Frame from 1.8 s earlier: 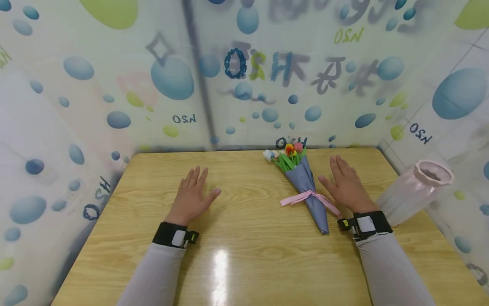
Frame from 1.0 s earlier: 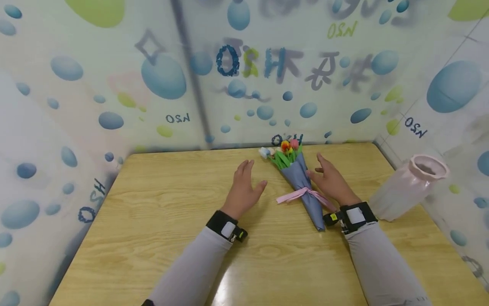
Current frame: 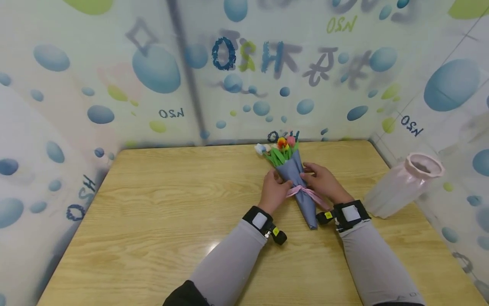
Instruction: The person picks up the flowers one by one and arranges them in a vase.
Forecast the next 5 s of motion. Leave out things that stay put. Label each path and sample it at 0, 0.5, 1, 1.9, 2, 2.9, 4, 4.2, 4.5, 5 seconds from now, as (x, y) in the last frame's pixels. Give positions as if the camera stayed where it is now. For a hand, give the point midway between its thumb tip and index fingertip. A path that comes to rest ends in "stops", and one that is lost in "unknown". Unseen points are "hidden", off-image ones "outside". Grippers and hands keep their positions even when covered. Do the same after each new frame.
tulip bouquet in blue-gray wrapping: (293, 175) (293, 176) (291, 177) (278, 180) (276, 180) (262, 184) (251, 187) stops
pink ribbon: (300, 189) (298, 189) (295, 190) (282, 193) (280, 193) (264, 198) (252, 202) stops
left hand: (281, 175) (282, 175) (280, 175) (269, 177) (268, 177) (254, 181) (241, 186) stops
right hand: (298, 168) (296, 170) (293, 171) (282, 174) (281, 174) (266, 178) (255, 184) stops

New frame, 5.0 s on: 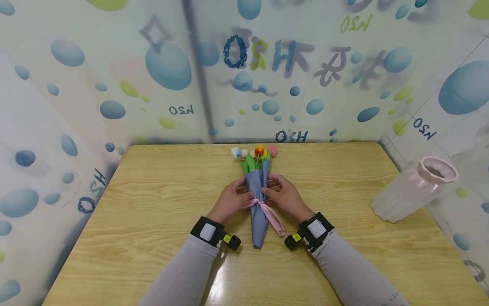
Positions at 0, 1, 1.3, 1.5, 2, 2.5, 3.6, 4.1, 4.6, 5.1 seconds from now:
left hand: (247, 185) (241, 195) (248, 199) (247, 200) (246, 204) (244, 198) stops
right hand: (261, 183) (266, 185) (264, 195) (262, 204) (260, 214) (263, 210) (266, 208) (273, 224) (267, 220) (262, 214)

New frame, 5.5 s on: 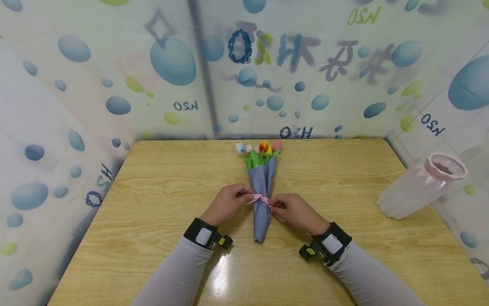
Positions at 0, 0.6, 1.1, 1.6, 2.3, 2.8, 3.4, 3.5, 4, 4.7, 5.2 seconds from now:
left hand: (250, 196) (249, 196) (247, 196) (246, 195) (243, 193) (238, 190) (233, 189) (232, 188) (231, 188) (232, 188) (240, 192)
right hand: (266, 210) (269, 208) (272, 207) (276, 209) (280, 211) (281, 211) (282, 211) (282, 211) (286, 214) (286, 220) (266, 208)

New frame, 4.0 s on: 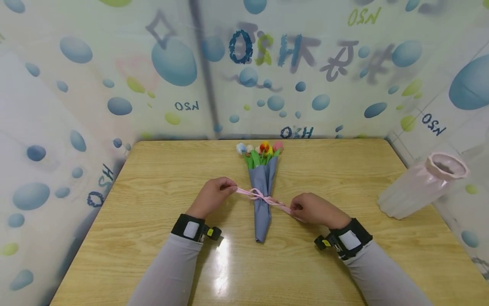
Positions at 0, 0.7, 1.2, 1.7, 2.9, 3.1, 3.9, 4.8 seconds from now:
left hand: (232, 188) (233, 188) (241, 192) (241, 192) (245, 193) (247, 195) (243, 202) (241, 204)
right hand: (287, 214) (287, 220) (267, 208) (271, 209) (264, 208) (264, 208) (265, 208) (262, 215)

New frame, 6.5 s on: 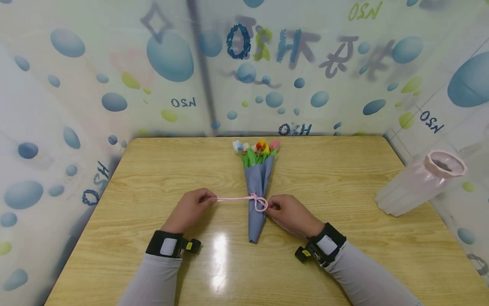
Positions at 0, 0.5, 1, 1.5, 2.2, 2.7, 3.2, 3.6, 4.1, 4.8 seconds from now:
left hand: (212, 200) (226, 199) (249, 198) (241, 196) (230, 191) (222, 189) (229, 189) (236, 193) (223, 187) (211, 184)
right hand: (262, 213) (262, 214) (262, 213) (262, 212) (262, 213) (263, 213) (264, 209) (268, 205) (278, 203) (293, 202)

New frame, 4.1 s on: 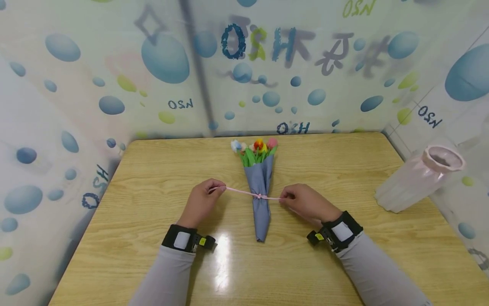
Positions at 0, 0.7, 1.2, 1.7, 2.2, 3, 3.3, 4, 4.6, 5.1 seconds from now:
left hand: (222, 188) (210, 184) (197, 183) (214, 177) (251, 197) (248, 198) (242, 200) (245, 198) (249, 197) (247, 193)
right hand: (277, 202) (292, 200) (296, 198) (277, 176) (258, 194) (258, 198) (263, 197) (261, 199) (257, 197) (258, 194)

